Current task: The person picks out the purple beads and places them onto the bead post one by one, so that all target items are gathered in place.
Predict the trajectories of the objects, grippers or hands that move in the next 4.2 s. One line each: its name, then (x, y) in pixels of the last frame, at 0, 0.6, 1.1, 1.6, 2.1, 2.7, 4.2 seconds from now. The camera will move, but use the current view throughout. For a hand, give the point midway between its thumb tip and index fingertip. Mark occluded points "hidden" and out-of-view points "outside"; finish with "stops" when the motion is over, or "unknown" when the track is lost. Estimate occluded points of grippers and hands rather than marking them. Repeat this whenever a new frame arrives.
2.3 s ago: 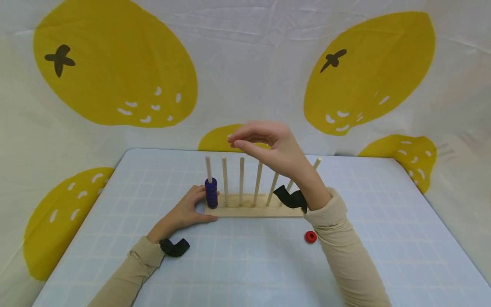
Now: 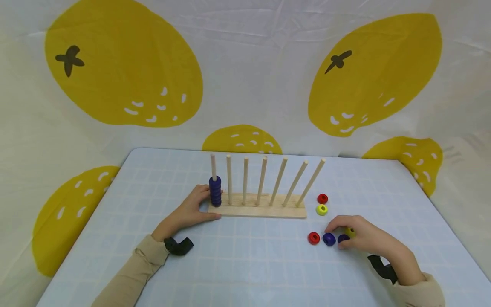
purple bead: (329, 240) (329, 240) (328, 238) (329, 230) (328, 219) (327, 199) (279, 146)
right hand: (331, 243) (326, 245) (325, 243) (326, 236) (328, 225) (326, 206) (277, 150)

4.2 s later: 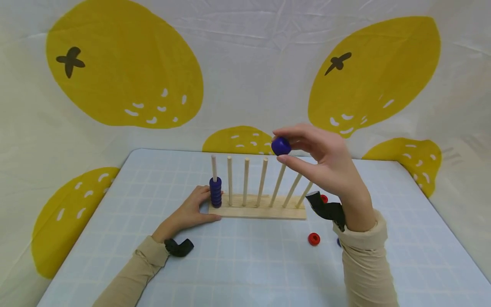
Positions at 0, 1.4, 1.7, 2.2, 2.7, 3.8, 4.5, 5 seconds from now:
purple bead: (281, 147) (216, 142) (212, 151) (213, 154) (215, 176) stops
right hand: (278, 151) (213, 142) (209, 153) (210, 155) (211, 153) (246, 150) (293, 168) (327, 198)

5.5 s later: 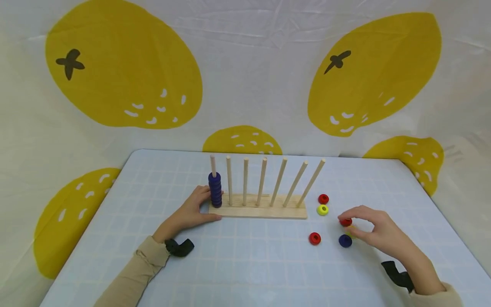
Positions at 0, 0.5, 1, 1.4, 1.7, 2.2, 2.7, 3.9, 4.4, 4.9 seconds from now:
purple bead: (345, 240) (344, 240) (344, 240) (342, 240) (341, 235) (338, 226) (333, 215) (305, 184) (293, 170) (270, 159)
right hand: (342, 226) (342, 245) (342, 247) (340, 246) (339, 242) (338, 233) (332, 220) (304, 189) (289, 175) (265, 165)

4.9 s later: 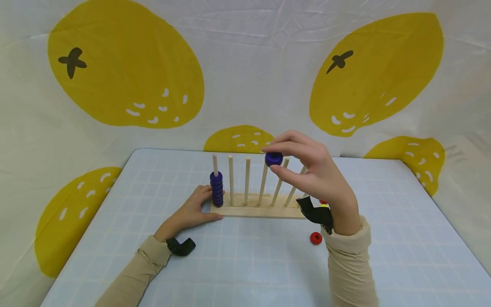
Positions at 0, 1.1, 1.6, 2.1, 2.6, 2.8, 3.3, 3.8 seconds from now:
purple bead: (274, 159) (225, 140) (217, 147) (216, 152) (215, 158) (215, 160) (217, 170) (217, 170)
right hand: (268, 164) (224, 141) (214, 148) (213, 153) (211, 159) (212, 159) (213, 155) (224, 151)

